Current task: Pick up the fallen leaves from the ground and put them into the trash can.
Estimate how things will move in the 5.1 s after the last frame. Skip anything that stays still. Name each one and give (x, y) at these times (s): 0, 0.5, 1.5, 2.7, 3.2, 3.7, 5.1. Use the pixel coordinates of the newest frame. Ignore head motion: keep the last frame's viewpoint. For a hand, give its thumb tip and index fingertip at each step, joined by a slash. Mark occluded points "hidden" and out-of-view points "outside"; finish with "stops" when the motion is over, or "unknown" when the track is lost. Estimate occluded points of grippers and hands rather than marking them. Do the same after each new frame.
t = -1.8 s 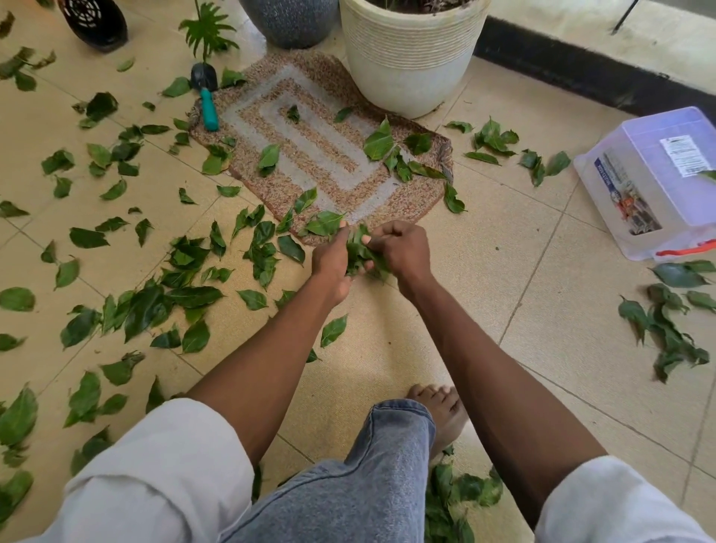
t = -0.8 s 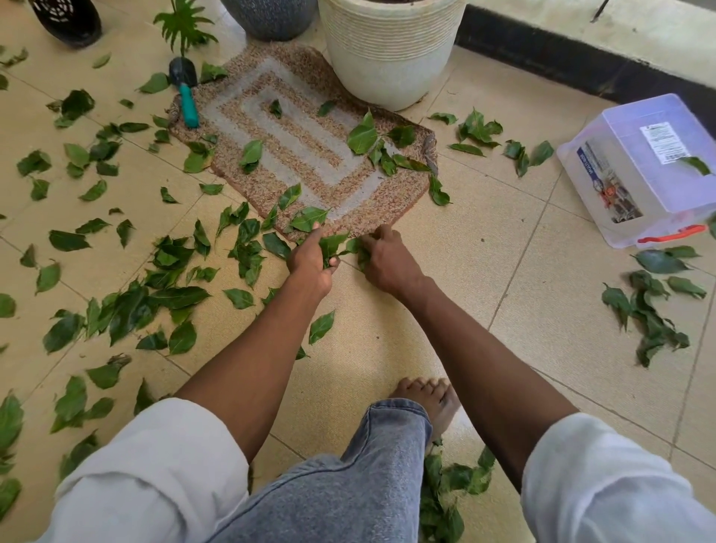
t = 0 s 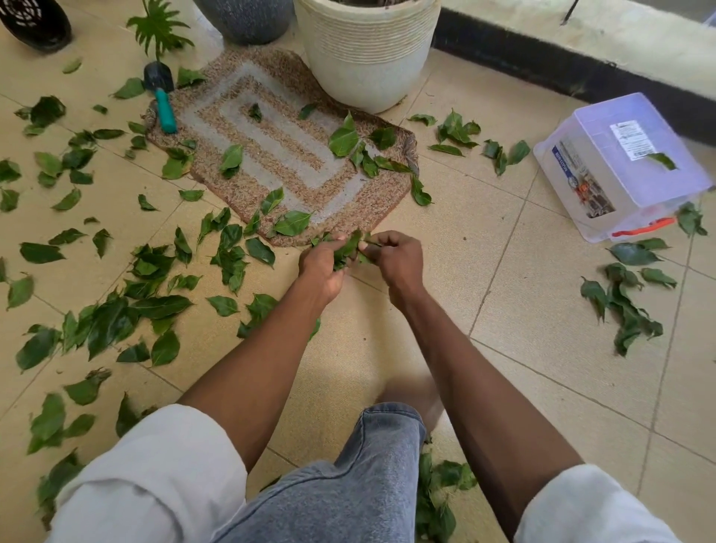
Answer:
bunch of green leaves: (345, 249) (457, 251) (600, 324) (582, 312) (556, 297) (556, 299) (584, 251)
small green leaf: hidden hidden (708, 348) (689, 344) hidden hidden hidden
pointed green leaf: hidden hidden hidden (623, 308) (606, 300) (625, 332) hidden
left hand: (353, 242)/(353, 236) (473, 248)/(473, 243) (634, 308)/(621, 318) (602, 305)/(603, 306) (572, 289)/(573, 288) (572, 291)/(573, 289) (605, 245)/(601, 245)
right hand: (364, 250)/(368, 247) (473, 268)/(472, 253) (599, 321)/(600, 317) (681, 369)/(660, 360) (605, 316)/(596, 311) (621, 342)/(618, 327) (628, 266)/(614, 261)

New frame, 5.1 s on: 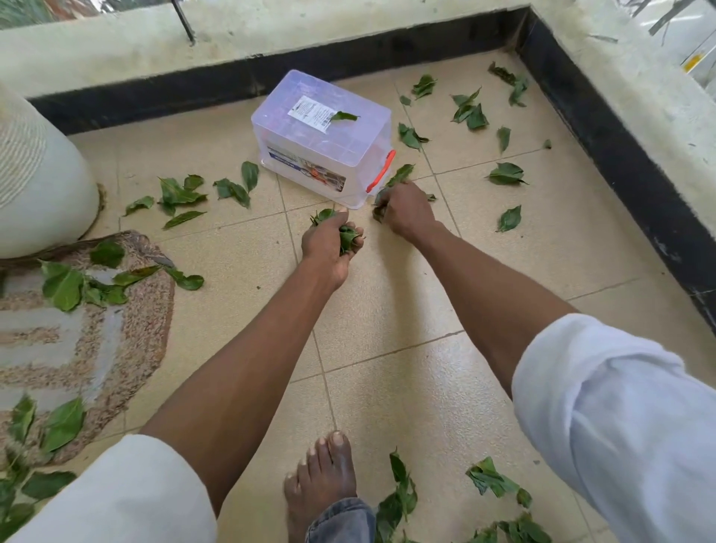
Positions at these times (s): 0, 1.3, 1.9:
bunch of green leaves: (342, 234) (371, 239) (427, 212)
oval green leaf: (509, 219) (468, 208) hidden
left hand: (352, 218)/(349, 221) (383, 222)/(380, 227) (441, 196)/(436, 202)
right hand: (392, 210)/(383, 212) (493, 215)/(487, 206) (516, 184)/(518, 150)

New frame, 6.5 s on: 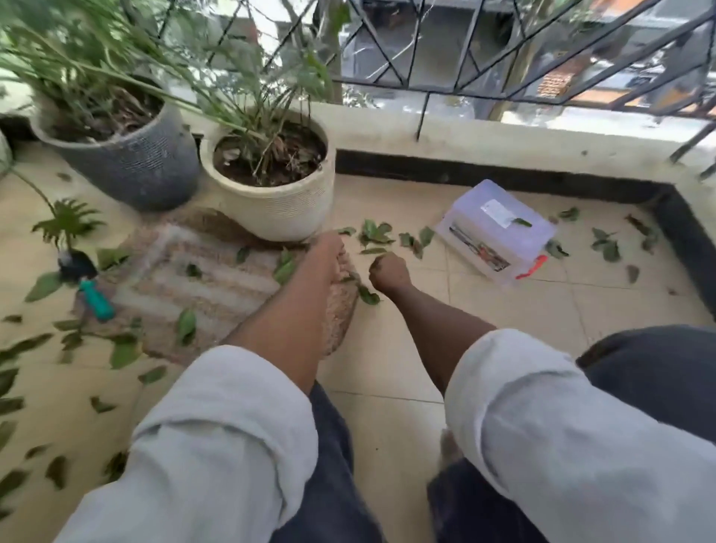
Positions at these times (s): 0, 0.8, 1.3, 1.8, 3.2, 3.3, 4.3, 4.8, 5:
bunch of green leaves: hidden hidden hidden (302, 295) (281, 301) (281, 300) (284, 295) stops
left hand: (334, 243)/(351, 247) (318, 242)/(330, 242) (284, 269)/(292, 273) (288, 281)/(305, 277) (271, 288)/(281, 287) (269, 282)/(283, 285) (271, 281)/(285, 281) (271, 288)/(278, 281) (262, 290)/(266, 287)
right hand: (375, 280)/(373, 284) (324, 265)/(323, 265) (341, 285)/(339, 282) (301, 292)/(296, 289) (311, 289)/(308, 295) (313, 289)/(310, 293) (319, 266)/(323, 277) (315, 267)/(311, 265) (283, 279)/(261, 252)

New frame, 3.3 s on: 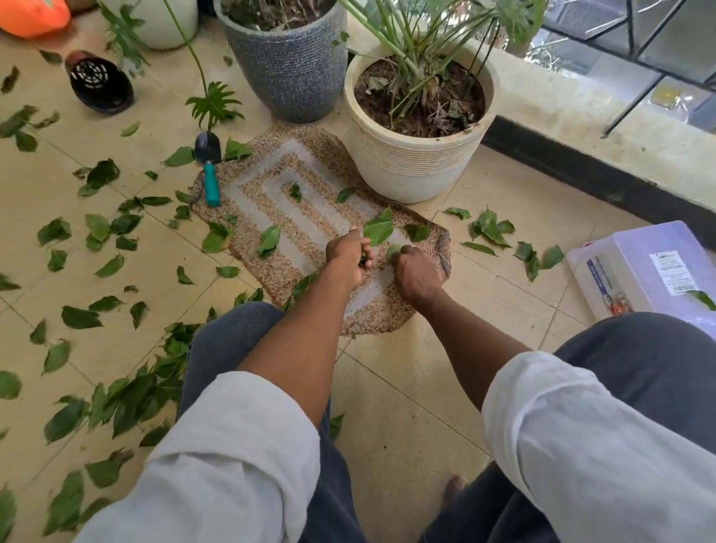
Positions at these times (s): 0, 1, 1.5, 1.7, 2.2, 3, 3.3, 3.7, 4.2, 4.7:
bunch of green leaves: (362, 257) (367, 253) (368, 251) (364, 251) (354, 251) (456, 245) (481, 235) (494, 248) (500, 277) (506, 267)
left hand: (359, 234)/(371, 243) (361, 234)/(375, 240) (358, 242)/(368, 238) (349, 239)/(354, 238) (346, 244)/(355, 237) (464, 217)/(474, 227) (484, 235)/(501, 228) (500, 222)/(507, 230) (517, 238)/(518, 259) (508, 256)/(514, 255)
right hand: (398, 260)/(394, 262) (415, 239)/(414, 253) (411, 238)/(408, 234) (374, 236)/(364, 200) (391, 237)/(395, 230) (453, 229)/(456, 223) (524, 210)/(518, 205) (555, 257)/(555, 254) (538, 275)/(534, 279) (556, 271)/(548, 264)

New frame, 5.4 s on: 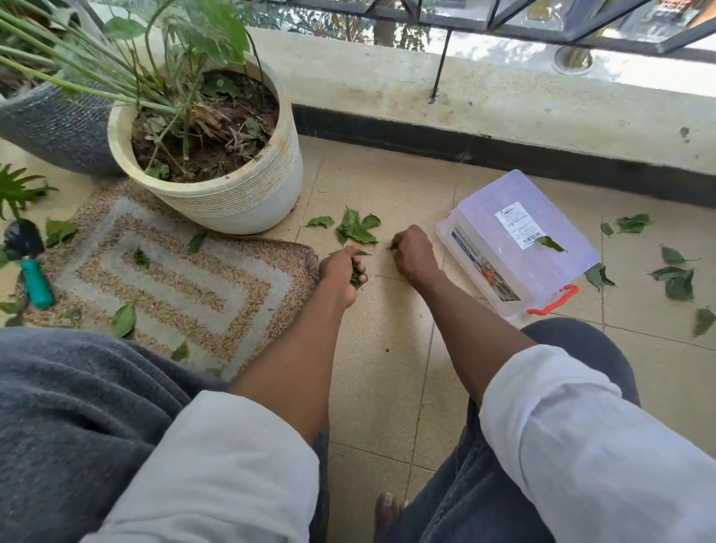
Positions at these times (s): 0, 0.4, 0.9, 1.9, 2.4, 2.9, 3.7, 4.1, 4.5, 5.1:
bunch of green leaves: (356, 274) (340, 274) (324, 267) (327, 267) (332, 268) (291, 263) (312, 265) (439, 236) (558, 257) (524, 240)
green leaf cluster: (357, 227) (357, 227) (357, 227) (364, 237) (324, 243) hidden hidden hidden hidden hidden
small curled green leaf: (320, 222) (320, 222) (320, 222) (320, 222) (320, 222) (321, 223) (332, 242) hidden hidden hidden
left hand: (360, 253)/(362, 253) (333, 238)/(348, 250) (322, 255)/(322, 252) (324, 252)/(328, 248) (311, 223)/(339, 237) (283, 244)/(289, 247) (294, 230)/(317, 242) (439, 186)/(458, 219) (564, 234)/(578, 235) (532, 206)/(540, 223)
right hand: (406, 252)/(399, 259) (354, 247)/(357, 244) (350, 248)/(346, 246) (377, 248)/(367, 241) (329, 260)/(323, 254) (320, 253)/(316, 252) (348, 246)/(339, 246) (449, 214)/(455, 208) (590, 255)/(575, 242) (576, 242)/(575, 230)

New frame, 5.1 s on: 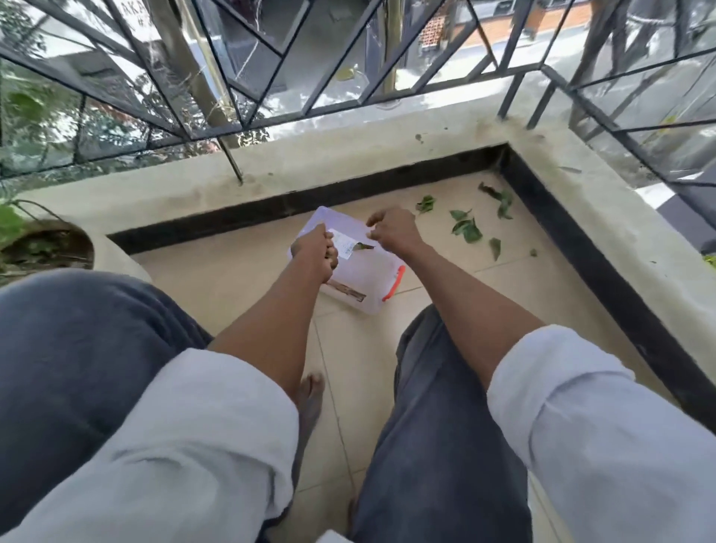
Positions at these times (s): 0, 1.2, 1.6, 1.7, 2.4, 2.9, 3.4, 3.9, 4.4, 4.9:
bunch of green leaves: (331, 255) (403, 229) (393, 238) (406, 246) (451, 245) (468, 253) (455, 250) (427, 245) (438, 250) (418, 233)
pointed dark green leaf: hidden (414, 244) (416, 242) (423, 222) hidden hidden hidden hidden hidden hidden
broad dark green leaves: (468, 230) (468, 230) (468, 230) (468, 230) (468, 230) (468, 230) (468, 230) (460, 240) (438, 241) hidden
left hand: (324, 230)/(331, 240) (403, 216)/(407, 214) (390, 231)/(397, 226) (402, 236)/(409, 230) (455, 235)/(461, 234) (473, 233)/(480, 240) (455, 230)/(463, 236) (428, 225)/(434, 230) (443, 221)/(447, 232) (422, 220)/(423, 218)
right hand: (372, 239)/(369, 232) (422, 248)/(418, 244) (421, 243)/(421, 241) (420, 233)/(430, 226) (499, 252)/(497, 241) (531, 254)/(526, 252) (513, 243)/(504, 240) (471, 242)/(464, 241) (435, 239)/(434, 238) (443, 246)/(441, 246)

